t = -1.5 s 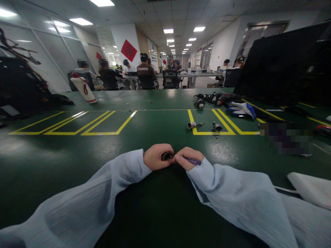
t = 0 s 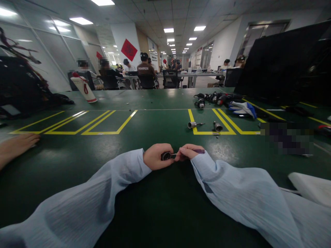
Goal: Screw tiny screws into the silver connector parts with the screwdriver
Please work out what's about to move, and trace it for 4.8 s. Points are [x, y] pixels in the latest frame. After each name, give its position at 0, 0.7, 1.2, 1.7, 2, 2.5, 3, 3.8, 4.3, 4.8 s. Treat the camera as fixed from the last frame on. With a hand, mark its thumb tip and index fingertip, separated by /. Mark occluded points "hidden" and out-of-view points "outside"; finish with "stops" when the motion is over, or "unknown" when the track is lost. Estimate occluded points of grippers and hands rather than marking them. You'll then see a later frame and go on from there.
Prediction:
purple-handled screwdriver: [190, 152] [191, 148] [191, 145] [192, 141] [190, 142] [191, 144] [194, 145] [197, 152] [197, 154] [197, 155]
silver connector part: [165, 156] [152, 133] [143, 126] [170, 164] [166, 164] [168, 162] [168, 161] [166, 160] stops
left hand: [173, 161]/[171, 159] [158, 133]/[157, 134] [148, 125]/[146, 127] [179, 163]/[176, 164] [185, 173]/[178, 170] [189, 179]/[180, 171] [189, 176]/[181, 170] [168, 164]/[171, 156] [169, 165]/[174, 154] [169, 165]/[172, 153]
right hand: [179, 148]/[178, 155] [186, 141]/[186, 150] [185, 138]/[187, 145] [189, 137]/[188, 139] [187, 139]/[183, 140] [185, 140]/[183, 143] [186, 138]/[187, 146] [184, 143]/[189, 161] [182, 146]/[187, 164] [177, 151]/[186, 169]

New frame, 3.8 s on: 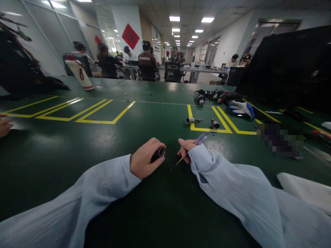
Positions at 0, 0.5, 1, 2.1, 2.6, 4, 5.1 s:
purple-handled screwdriver: [192, 147] [192, 148] [192, 150] [194, 147] [193, 150] [193, 151] [193, 161]
right hand: [180, 137]/[183, 155] [177, 140]/[181, 158] [172, 145]/[179, 163] [174, 141]/[181, 159] [174, 142]/[174, 157] [180, 140]/[175, 161] [173, 151]/[173, 165]

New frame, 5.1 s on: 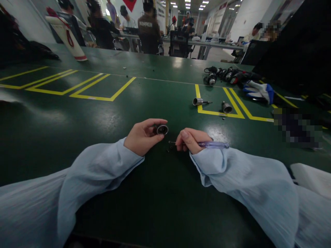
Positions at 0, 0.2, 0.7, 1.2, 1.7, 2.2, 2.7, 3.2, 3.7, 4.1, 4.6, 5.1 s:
purple-handled screwdriver: [202, 144] [199, 143] [193, 152] [192, 149] [193, 145] [193, 146] [191, 147] [196, 137] [193, 140] [194, 142] [189, 152] [186, 163]
silver connector part: [162, 130] [164, 131] [163, 136] [164, 138] [166, 138] [165, 137] [163, 136] stops
left hand: [167, 137]/[167, 123] [168, 138]/[169, 123] [168, 140]/[171, 131] [167, 139]/[170, 130] [168, 143]/[173, 130] [168, 141]/[172, 131] [167, 140]/[172, 132] [165, 135]/[168, 129] [166, 136]/[167, 129] [165, 136]/[168, 125] [166, 137]/[168, 124] [166, 137]/[168, 127]
right hand: [178, 132]/[177, 147] [175, 133]/[178, 140] [169, 142]/[174, 146] [168, 140]/[174, 146] [170, 136]/[176, 143] [168, 139]/[176, 146] [167, 139]/[175, 147] [176, 126]/[181, 144] [170, 132]/[178, 147] [172, 131]/[177, 147] [167, 141]/[172, 146] [165, 147]/[171, 152]

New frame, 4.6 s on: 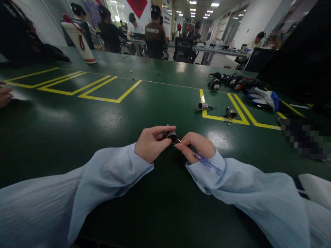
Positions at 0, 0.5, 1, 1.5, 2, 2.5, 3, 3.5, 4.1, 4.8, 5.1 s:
purple-handled screwdriver: [199, 157] [195, 168] [194, 169] [193, 168] [193, 169] [204, 159] [201, 150] [197, 153] [192, 148] [200, 151] [200, 151]
right hand: [177, 145]/[181, 150] [174, 150]/[179, 156] [173, 152]/[179, 157] [173, 150]/[178, 157] [172, 150]/[178, 156] [177, 146]/[183, 157] [177, 140]/[183, 156] [174, 145]/[179, 158] [171, 141]/[177, 154] [180, 137]/[182, 146] [179, 138]/[181, 146]

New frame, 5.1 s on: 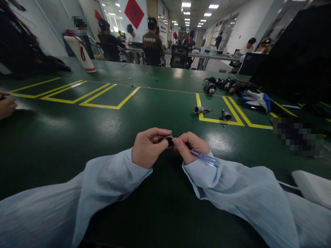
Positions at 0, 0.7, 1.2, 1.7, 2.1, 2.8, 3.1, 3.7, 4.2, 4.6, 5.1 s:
purple-handled screwdriver: [194, 152] [196, 150] [194, 126] [176, 108] [173, 111] stops
silver connector part: [169, 141] [168, 138] [145, 104] [154, 107] [154, 109] [154, 110] [155, 111] [155, 111] [154, 110] [156, 112] [157, 112]
left hand: [172, 141]/[172, 134] [170, 136]/[170, 130] [150, 109]/[148, 100] [161, 113]/[158, 105] [160, 113]/[157, 112] [159, 114]/[158, 113] stops
right hand: [174, 141]/[177, 149] [175, 138]/[179, 147] [187, 117]/[182, 124] [173, 107]/[175, 106] [166, 109]/[167, 110] [167, 108]/[167, 110] [166, 110]/[166, 112] stops

